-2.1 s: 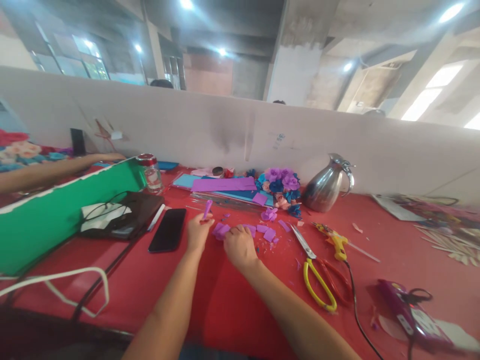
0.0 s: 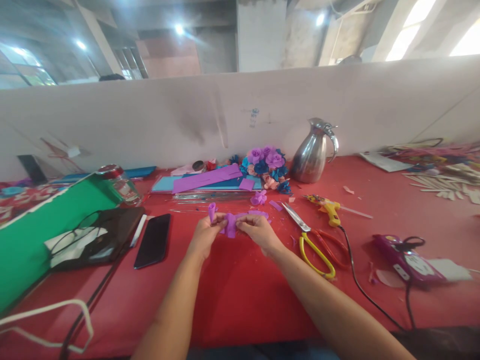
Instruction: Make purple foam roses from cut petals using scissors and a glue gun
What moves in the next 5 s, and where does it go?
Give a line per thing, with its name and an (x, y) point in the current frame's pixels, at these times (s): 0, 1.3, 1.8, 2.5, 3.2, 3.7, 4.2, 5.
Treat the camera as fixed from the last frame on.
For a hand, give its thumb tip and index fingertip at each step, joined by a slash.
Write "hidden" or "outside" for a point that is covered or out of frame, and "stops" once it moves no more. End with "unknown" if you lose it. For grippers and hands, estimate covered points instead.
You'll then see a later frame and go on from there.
right hand: (236, 223)/(233, 226) (238, 225)/(237, 226) (235, 229)/(234, 230) (234, 231)/(232, 227) (244, 223)/(242, 220) (250, 221)/(252, 223) (245, 218)/(239, 221) (241, 219)/(242, 216)

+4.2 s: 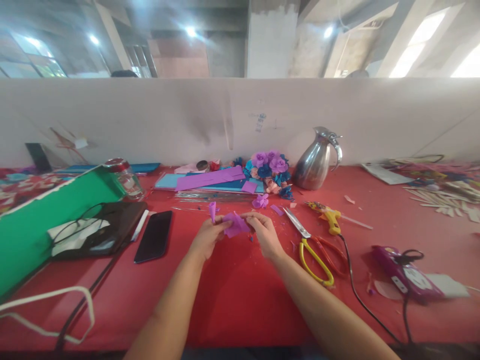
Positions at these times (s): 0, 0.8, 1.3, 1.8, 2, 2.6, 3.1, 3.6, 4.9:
rolled purple foam bud on stem: (213, 211) (210, 211) (218, 216) (201, 208) (196, 207) (194, 209) (191, 208) (190, 209) (185, 210)
purple foam petal: (235, 224) (238, 218) (238, 216) (225, 213) (223, 212) (222, 214) (218, 213) (219, 212) (219, 217)
scissors with yellow and red handles: (310, 240) (310, 240) (310, 240) (310, 240) (310, 240) (319, 241) (265, 265) (250, 274) (242, 276)
left hand: (235, 222)/(232, 223) (233, 218)/(230, 215) (238, 222)/(233, 217) (224, 213)/(221, 214) (222, 213)/(218, 215) (222, 217)/(216, 217) (219, 213)/(208, 220) (219, 213)/(211, 220) (219, 213)/(212, 216)
right hand: (248, 220)/(242, 222) (244, 220)/(244, 218) (242, 221)/(245, 218) (256, 244)/(249, 235) (314, 253)/(310, 241) (337, 263)/(328, 238) (302, 274)/(265, 258) (271, 267)/(249, 277) (257, 272)/(244, 282)

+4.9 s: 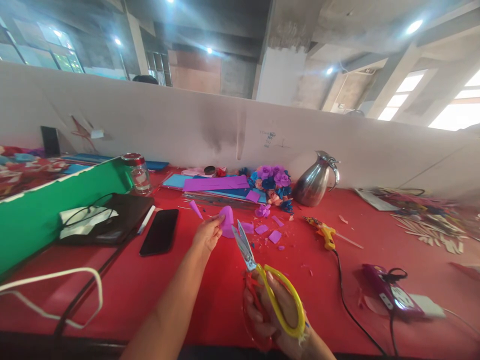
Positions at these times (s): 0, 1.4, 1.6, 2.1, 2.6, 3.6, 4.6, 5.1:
rolled purple foam bud on stem: (196, 209) (205, 206) (206, 206) (207, 206) (210, 206) (215, 209) (220, 209) (219, 208)
purple foam petal: (226, 219) (232, 222) (233, 223) (233, 223) (234, 225) (237, 230) (238, 225) (239, 225)
scissors with yellow and red handles: (255, 270) (255, 259) (259, 259) (261, 262) (263, 262) (265, 264) (307, 240) (298, 244)
left hand: (227, 216)/(220, 217) (236, 224)/(230, 221) (237, 226)/(232, 222) (238, 229)/(233, 224) (238, 228)/(234, 224) (241, 234)/(242, 227) (243, 232)/(241, 226) (243, 229)/(242, 223)
right hand: (263, 272)/(249, 281) (265, 258)/(248, 270) (270, 256)/(252, 264) (269, 258)/(259, 284) (282, 255)/(252, 270) (282, 255)/(255, 275) (297, 246)/(299, 240) (303, 253)/(303, 244)

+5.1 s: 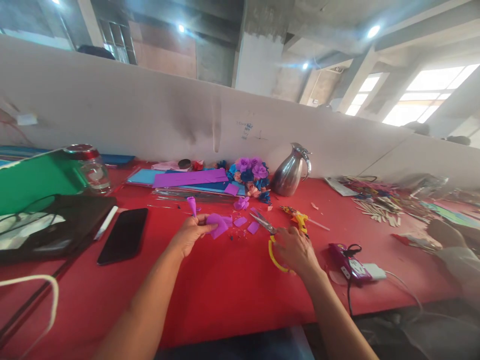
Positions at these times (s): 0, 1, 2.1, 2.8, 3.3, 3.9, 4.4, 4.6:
rolled purple foam bud on stem: (193, 205) (195, 208) (163, 204) (174, 204) (200, 214) (197, 209) (205, 211) (199, 208)
purple foam petal: (215, 221) (219, 223) (193, 215) (193, 218) (216, 223) (217, 222) (215, 223) (211, 223)
purple foam petal: hidden hidden (210, 228) (209, 225) (220, 228) stops
yellow hot glue gun: (298, 218) (298, 218) (298, 218) (298, 218) (298, 218) (291, 211) (300, 217) (301, 204)
left hand: (220, 225)/(219, 218) (222, 225)/(220, 215) (197, 209)/(190, 213) (200, 211)/(196, 212) (221, 223)/(220, 222) (221, 220)/(217, 221) (221, 225)/(219, 225) (217, 226)/(216, 226)
right hand: (279, 242)/(279, 233) (229, 226)/(225, 230) (224, 228)/(218, 228) (230, 222)/(227, 219) (223, 228)/(219, 230) (284, 212)/(283, 214) (300, 222)/(303, 223) (292, 222)/(293, 215)

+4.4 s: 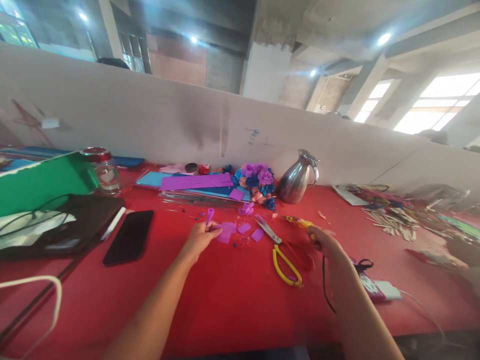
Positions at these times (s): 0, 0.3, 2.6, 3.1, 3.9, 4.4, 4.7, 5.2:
rolled purple foam bud on stem: (209, 216) (202, 213) (229, 228) stops
yellow hot glue gun: (305, 226) (307, 213) hidden hidden (250, 257) (256, 253) (294, 223) (302, 228)
left hand: (224, 231)/(222, 231) (220, 232)/(219, 232) (221, 253)/(223, 249) (218, 253)/(221, 247) (220, 254)/(221, 246) (219, 254)/(221, 247) (219, 247)/(217, 248) (226, 249)/(226, 237)
right hand: (305, 231)/(309, 233) (298, 231)/(299, 224) unknown

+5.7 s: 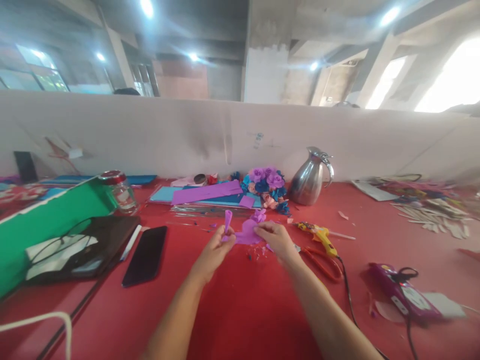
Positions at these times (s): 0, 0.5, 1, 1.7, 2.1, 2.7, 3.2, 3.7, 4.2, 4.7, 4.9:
rolled purple foam bud on stem: (227, 220) (234, 218) (246, 224) stops
purple foam petal: (251, 229) (258, 221) (254, 225) (254, 224) (254, 223) (252, 223) (250, 223) (248, 223) (247, 223) (251, 224) (251, 224)
left hand: (236, 236)/(235, 236) (239, 233)/(239, 239) (247, 236)/(248, 242) (254, 239)/(250, 251) (253, 238)/(250, 249) (252, 239)/(246, 242) (250, 239)/(244, 239) (248, 240)/(243, 238) (246, 239)/(243, 239) (250, 238)/(248, 240) (251, 237)/(249, 237)
right hand: (254, 229)/(251, 231) (263, 220)/(260, 225) (261, 223)/(258, 226) (260, 224)/(257, 229) (260, 224)/(257, 232) (257, 226)/(253, 229) (258, 228)/(255, 227) (251, 235)/(250, 234) (248, 236)/(247, 234) (252, 237)/(251, 236) (252, 236)/(250, 236)

